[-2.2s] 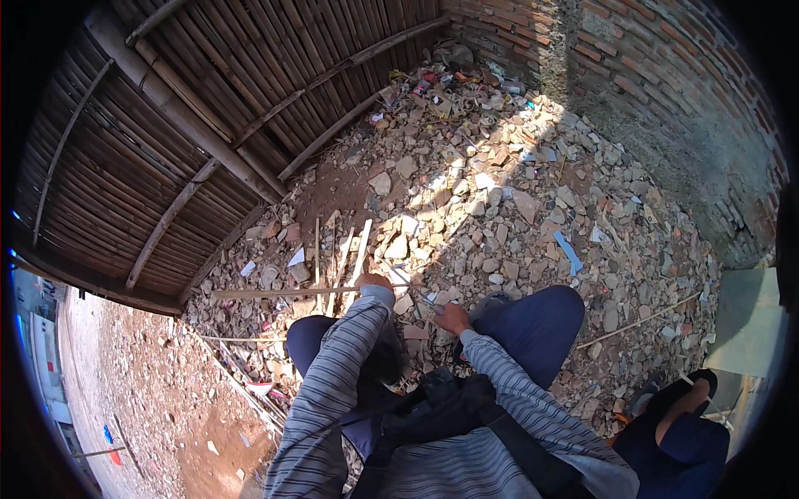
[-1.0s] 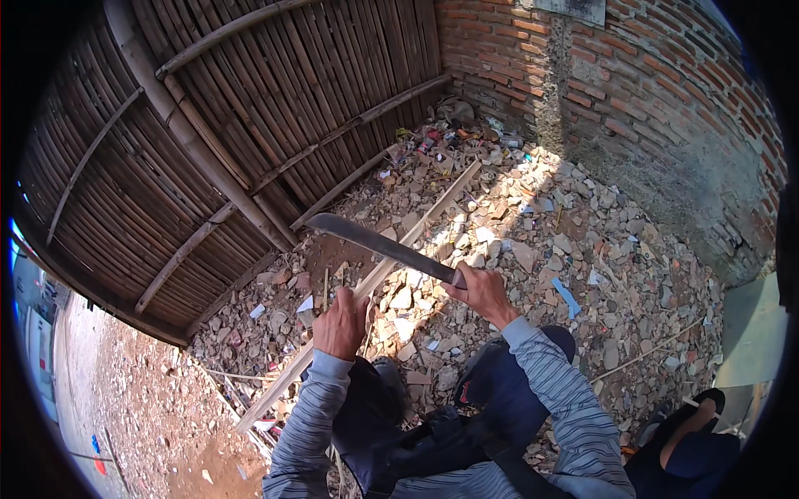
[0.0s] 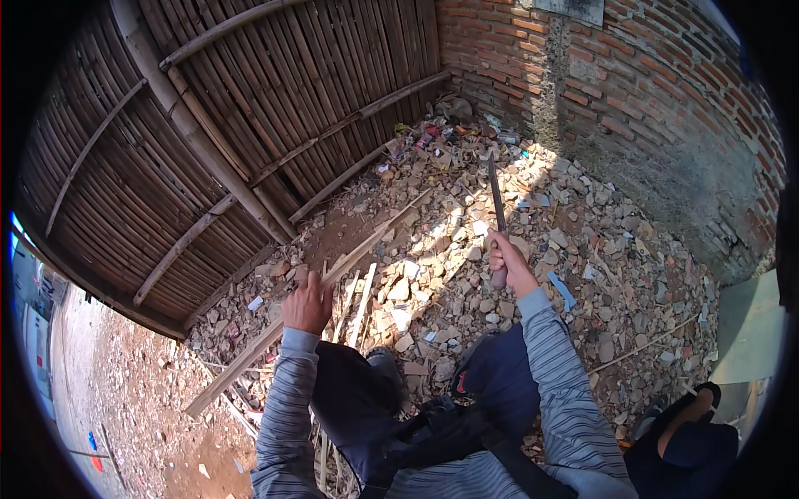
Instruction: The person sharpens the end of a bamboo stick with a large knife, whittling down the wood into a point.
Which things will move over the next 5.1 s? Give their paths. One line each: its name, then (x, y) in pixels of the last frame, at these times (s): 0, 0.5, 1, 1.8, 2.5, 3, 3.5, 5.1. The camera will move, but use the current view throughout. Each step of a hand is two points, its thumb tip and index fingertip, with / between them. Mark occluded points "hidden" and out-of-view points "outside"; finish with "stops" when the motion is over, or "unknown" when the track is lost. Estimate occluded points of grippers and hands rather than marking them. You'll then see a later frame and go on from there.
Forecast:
flat bamboo stick: (327, 279) (392, 274) (389, 281) (406, 319) (421, 290) (412, 291) (414, 292) (420, 293)
machete with wooden handle: (498, 212) (555, 213) (552, 212) (537, 216) (497, 196) (407, 256) (404, 264) (418, 253)
left hand: (331, 285)/(315, 281) (382, 287)/(372, 277) (387, 296)/(372, 281) (393, 347)/(378, 306) (426, 300)/(415, 304) (416, 300)/(405, 302) (414, 309)/(415, 308) (424, 306)/(421, 311)
right hand: (492, 230)/(498, 246) (524, 220)/(526, 231) (519, 223)/(519, 225) (500, 233)/(510, 242) (497, 240)/(495, 256) (432, 301)/(450, 303) (440, 305)/(446, 298) (454, 297)/(460, 294)

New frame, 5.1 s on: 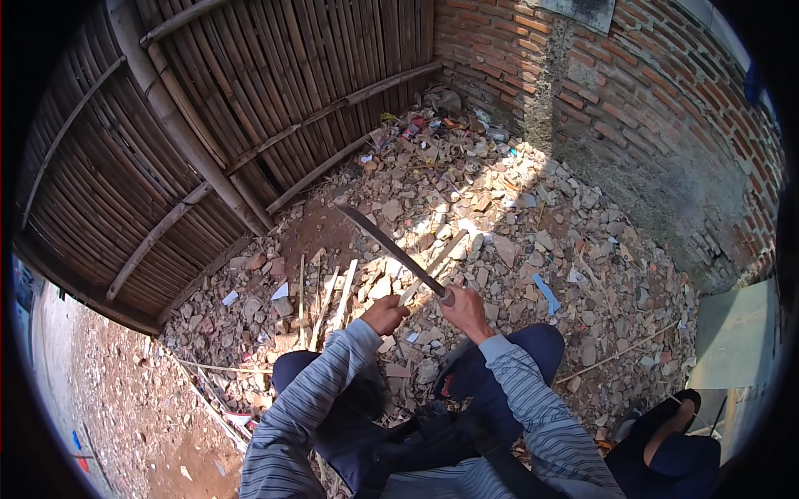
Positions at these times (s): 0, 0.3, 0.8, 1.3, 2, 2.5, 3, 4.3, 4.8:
machete with wooden handle: (402, 256) (385, 276) (418, 242) (429, 236) (432, 234) (469, 256) (463, 249) (397, 281) (397, 278)
left hand: (407, 312)/(403, 317) (403, 311)/(398, 315) (404, 313)/(398, 315) (402, 318)/(398, 322) (401, 322)/(395, 322) (403, 313)/(390, 313) (415, 308)/(405, 304) (402, 315)/(387, 308) (394, 319)/(386, 307)
right hand: (439, 303)/(446, 300) (433, 307)/(439, 303) (445, 292)/(450, 287) (450, 290)/(454, 285) (456, 284)/(462, 283) (457, 277)/(459, 289) (457, 304)/(462, 314) (427, 330)/(437, 327) (429, 329)/(437, 326)

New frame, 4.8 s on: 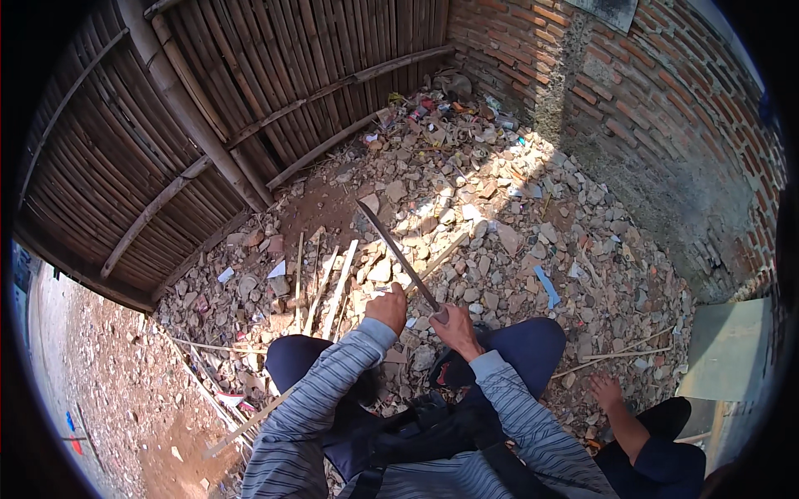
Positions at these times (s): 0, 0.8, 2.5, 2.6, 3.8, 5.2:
flat bamboo stick: (407, 289) (408, 294) (273, 258) (260, 249) (329, 193) (435, 283)
machete with wooden handle: (403, 261) (399, 262) (573, 141) (584, 137) (518, 178) (483, 221)
left hand: (398, 303)/(390, 290) (405, 305)/(396, 295) (301, 248)/(299, 250) (277, 234)/(277, 236) (349, 217)/(353, 206) unknown
right hand: (433, 316)/(442, 314) (435, 312)/(444, 312) (582, 153)/(574, 175) (597, 138)/(590, 161) (480, 225)/(468, 208) (429, 289)/(426, 278)

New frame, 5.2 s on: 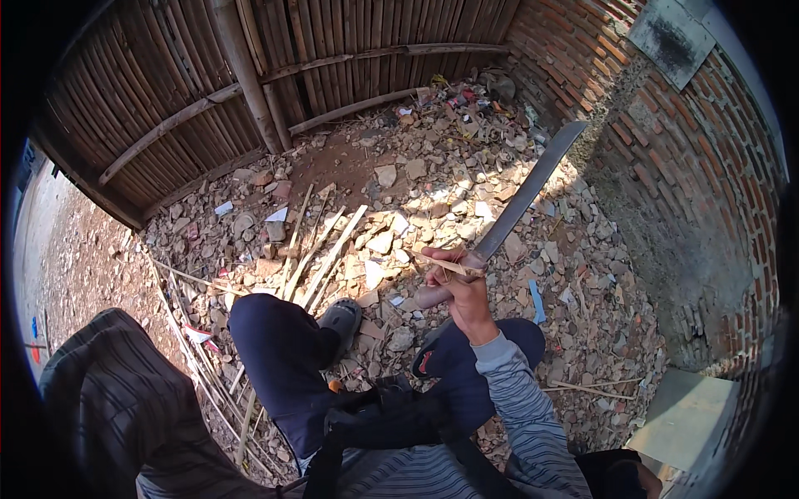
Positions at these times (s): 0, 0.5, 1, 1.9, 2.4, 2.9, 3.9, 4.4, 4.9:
flat bamboo stick: (446, 264) (445, 261) (436, 243) (363, 216) (344, 209) (357, 221) stops
machete with wooden handle: (509, 217) (503, 231) (514, 207) (438, 171) (380, 224) (357, 229) (355, 228) stops
right hand: (439, 269)/(438, 257) (438, 269)/(438, 254) (438, 252)/(435, 242) (412, 249)/(412, 239) (402, 278)/(399, 306) (365, 301)/(372, 311) (367, 294)/(377, 299) (366, 290)/(376, 296) (364, 288)/(371, 293)

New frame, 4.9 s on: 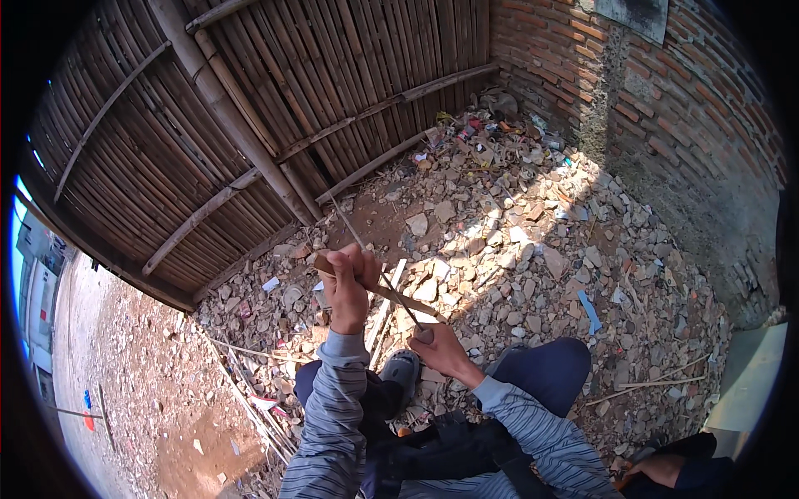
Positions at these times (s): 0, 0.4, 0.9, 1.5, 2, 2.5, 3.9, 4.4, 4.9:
right hand: (412, 342)/(420, 345) (416, 340)/(422, 337) (415, 342)/(424, 348) (421, 341)/(431, 346) (428, 332)/(434, 331) (423, 339)/(428, 337) (426, 340)/(430, 337) (431, 332)/(437, 326) (425, 337)/(430, 332)

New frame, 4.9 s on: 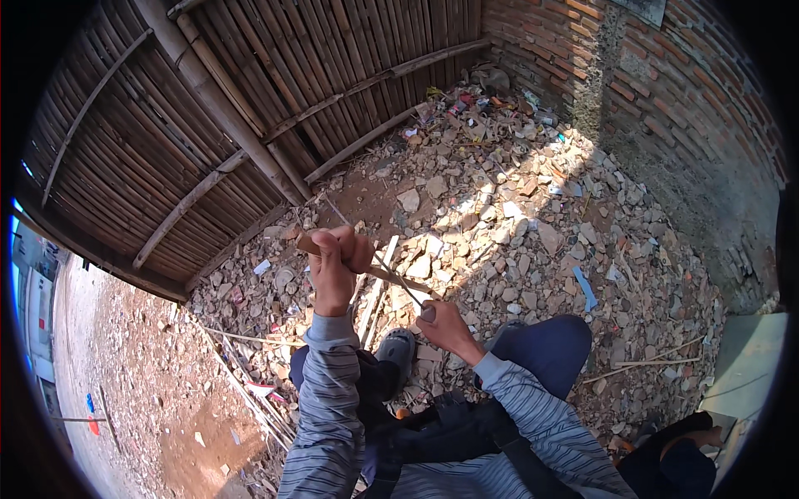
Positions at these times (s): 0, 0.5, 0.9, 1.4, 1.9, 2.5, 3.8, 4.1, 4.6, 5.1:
left hand: (310, 234)/(339, 265) (311, 237)/(339, 267) (318, 236)/(345, 268) (319, 236)/(344, 267) (310, 235)/(337, 266) (313, 237)/(339, 267) (343, 233)/(371, 243) (343, 243)/(360, 260) stops
right hand: (421, 316)/(426, 310) (420, 318)/(425, 318) (417, 321)/(424, 320) (424, 314)/(427, 312) (428, 321)/(435, 320) (420, 321)/(426, 320) (421, 297)/(423, 322) stops

